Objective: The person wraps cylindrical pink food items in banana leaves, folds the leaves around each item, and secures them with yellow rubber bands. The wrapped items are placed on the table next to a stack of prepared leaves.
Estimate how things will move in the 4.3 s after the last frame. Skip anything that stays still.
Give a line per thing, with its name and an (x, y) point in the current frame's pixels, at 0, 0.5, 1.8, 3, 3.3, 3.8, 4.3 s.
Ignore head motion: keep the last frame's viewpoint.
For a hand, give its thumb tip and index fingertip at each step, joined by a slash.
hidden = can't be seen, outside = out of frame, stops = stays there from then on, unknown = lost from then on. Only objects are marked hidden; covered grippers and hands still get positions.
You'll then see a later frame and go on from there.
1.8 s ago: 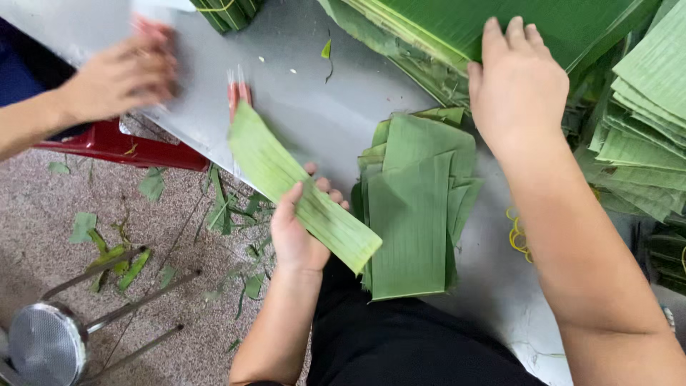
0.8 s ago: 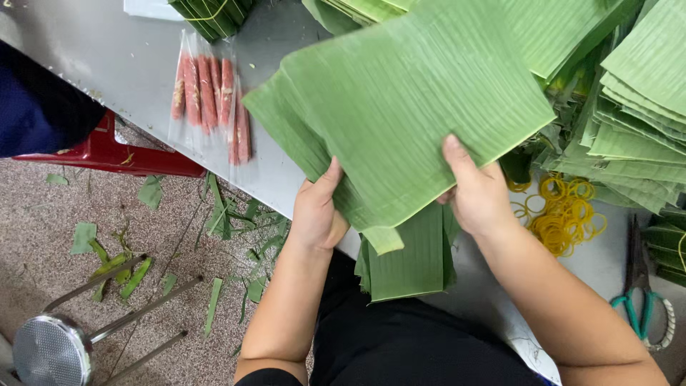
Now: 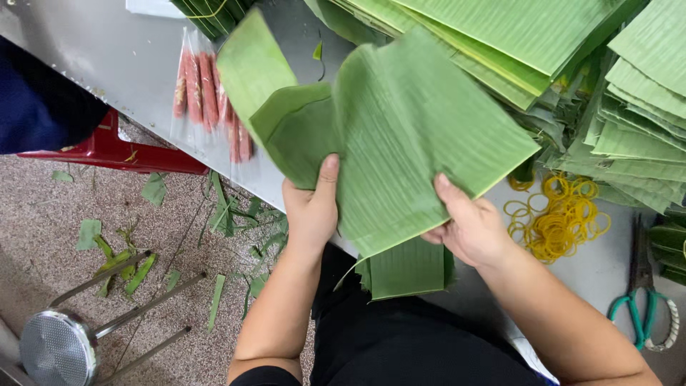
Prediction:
narrow pale banana leaf strip: (255, 75) (293, 145) (261, 74) hidden hidden hidden hidden
light green banana leaf wrapper: (402, 145) (411, 133) (317, 174) (398, 285) (404, 267) (407, 204) (409, 205)
pink sausage in clear plastic: (240, 137) (240, 137) (240, 137) (240, 137) (240, 137) (240, 137) (248, 120)
left hand: (331, 158)/(328, 146) (306, 169)/(340, 146) (309, 179)/(304, 163) (410, 275)/(421, 261) (394, 272)/(390, 264) (373, 204)/(362, 208) (266, 131)/(252, 132)
right hand: (449, 171)/(423, 172) (438, 204)/(432, 190) (610, 179)/(603, 161) (408, 260)/(428, 248) (422, 249)/(410, 234) (406, 252)/(385, 233) (391, 257)/(387, 235)

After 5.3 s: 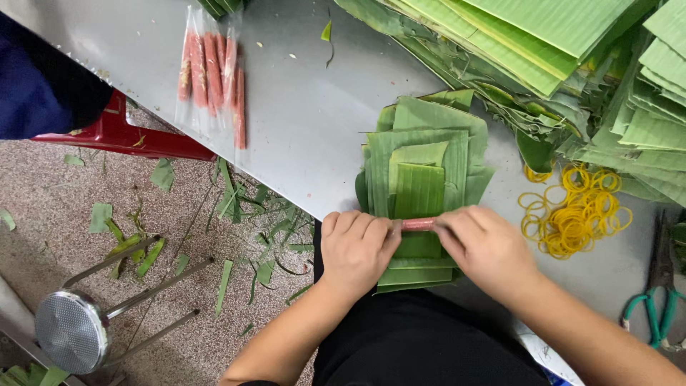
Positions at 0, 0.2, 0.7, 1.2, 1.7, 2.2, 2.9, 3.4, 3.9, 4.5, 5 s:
light green banana leaf wrapper: (418, 204) (419, 204) (418, 199) (416, 194) (420, 205) (420, 202) (419, 195) (414, 164) (415, 219) (429, 235) (419, 248)
left hand: (398, 224)/(387, 226) (404, 260)/(401, 225) (410, 238)/(413, 219) (409, 277)/(416, 251) (411, 223)/(409, 208) (419, 221)/(411, 208) (417, 216)/(410, 203) (411, 179)/(406, 150) (422, 242)/(425, 203) (428, 259)/(421, 186) (413, 282)/(426, 199)
right hand: (436, 234)/(443, 224) (434, 266)/(426, 230) (430, 236)/(428, 211) (438, 218)/(427, 195) (433, 227)/(432, 211) (431, 227)/(431, 202) (431, 218)/(426, 192) (427, 184)/(423, 154) (440, 226)/(430, 169) (428, 283)/(424, 230) (419, 290)/(412, 232)

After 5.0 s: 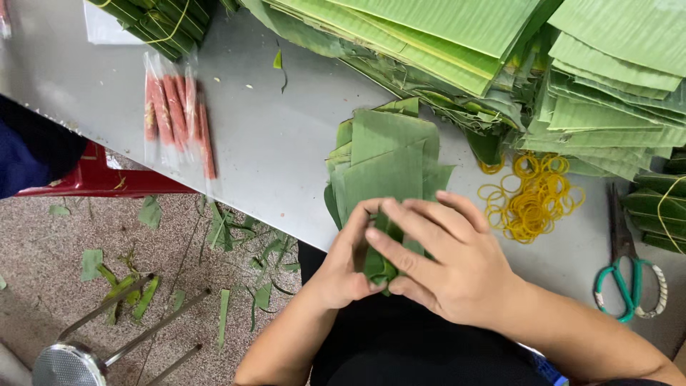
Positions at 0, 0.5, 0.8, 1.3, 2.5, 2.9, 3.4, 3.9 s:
light green banana leaf wrapper: (384, 252) (389, 247) (392, 243) (412, 272) (388, 241) (386, 233) (361, 238) (384, 230)
yellow rubber band: hidden hidden hidden hidden (390, 222) (373, 233) (351, 246) (390, 233)
left hand: (380, 285)/(392, 204) (380, 270)/(428, 253) (392, 292)/(387, 209) (412, 296)/(408, 227) (402, 278)/(380, 198) (384, 272)/(406, 196) (406, 266)/(343, 209) (408, 266)/(376, 183)
right hand: (389, 292)/(374, 237) (384, 288)/(382, 264) (409, 262)/(402, 222) (429, 235)/(419, 229) (424, 243)/(415, 244) (403, 276)/(401, 270) (455, 221)/(415, 192) (406, 262)/(392, 219)

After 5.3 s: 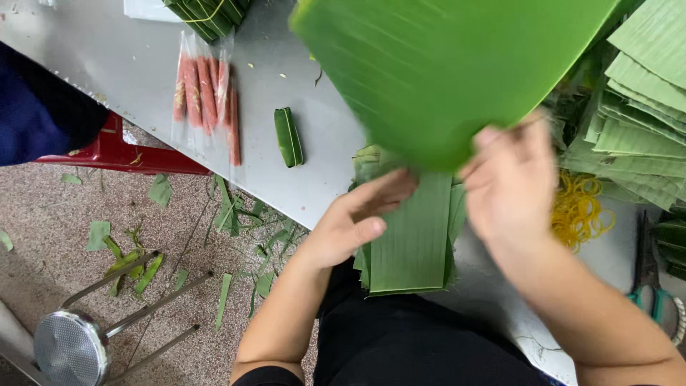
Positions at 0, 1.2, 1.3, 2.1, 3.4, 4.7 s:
glossy green banana leaf wrapper: (445, 64) (513, 104) (514, 122) (390, 156) (227, 189) (414, 256)
left hand: (378, 217)/(395, 178) (197, 163)/(211, 176) (207, 158)/(216, 147) (301, 167)/(319, 150) (276, 206)/(254, 158) (422, 278)/(408, 268)
right hand: (485, 134)/(504, 111) (519, 184)/(505, 171) (540, 199)/(530, 169) (456, 225)/(441, 230) outside (422, 247)/(440, 242)

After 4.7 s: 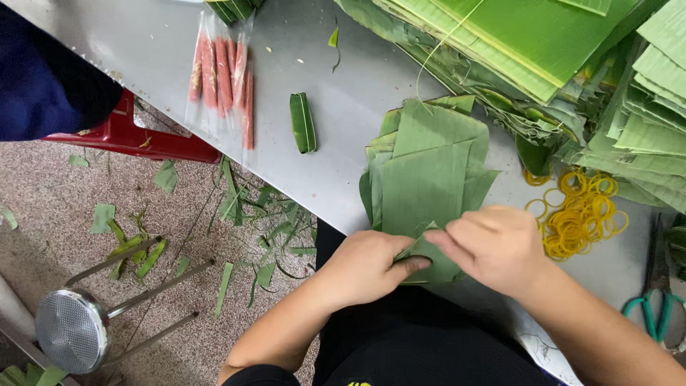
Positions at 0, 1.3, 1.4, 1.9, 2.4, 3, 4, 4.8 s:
glossy green banana leaf wrapper: (420, 249) (422, 206) (422, 206) (423, 204) stops
bunch of plastic-wrapped pink sausages: (219, 75) (229, 66) (252, 81) (276, 89) (278, 97) stops
pink sausage in clear plastic: hidden hidden hidden hidden (312, 171) (413, 223) (423, 228) hidden
left hand: (427, 271)/(412, 261) (260, 100)/(244, 63) (274, 114)/(266, 79) (292, 120)/(283, 122) (333, 185)/(329, 154) (399, 228)/(397, 210) (402, 231)/(395, 225) (417, 229)/(418, 211)
right hand: (428, 240)/(447, 236) (414, 253)/(399, 223) (413, 253)/(398, 224) (411, 253)/(398, 224) (404, 257)/(403, 219) (443, 239)/(429, 222) (440, 234)/(452, 227) (436, 229)/(436, 206)

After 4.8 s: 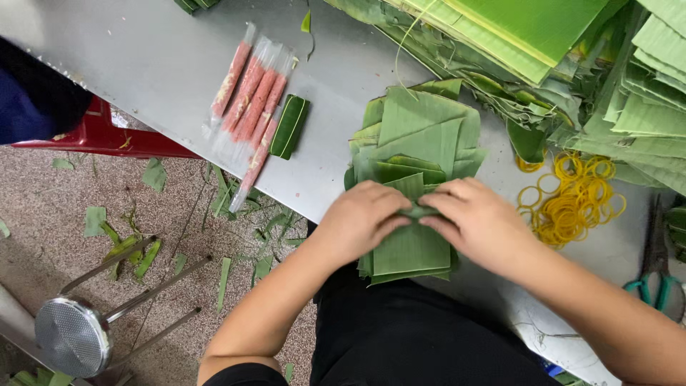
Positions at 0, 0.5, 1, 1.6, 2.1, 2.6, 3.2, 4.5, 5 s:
glossy green banana leaf wrapper: (414, 200) (407, 195) (412, 214) (408, 197) (401, 170) (410, 223) (424, 243) (444, 275) (458, 271)
left hand: (406, 226)/(407, 208) (402, 275)/(401, 258) (404, 226)/(406, 217) (401, 205)/(398, 190) (397, 189)/(392, 151) (420, 238)/(424, 200) (409, 287)/(415, 183) (424, 304)/(448, 238) (448, 298)/(453, 233)
right hand: (426, 225)/(426, 201) (426, 220)/(417, 199) (424, 244)/(423, 219) (425, 221)/(419, 198) (419, 190)/(411, 162) (433, 211)/(414, 183) (424, 277)/(425, 221) (454, 247)/(434, 235) (483, 243)/(457, 227)

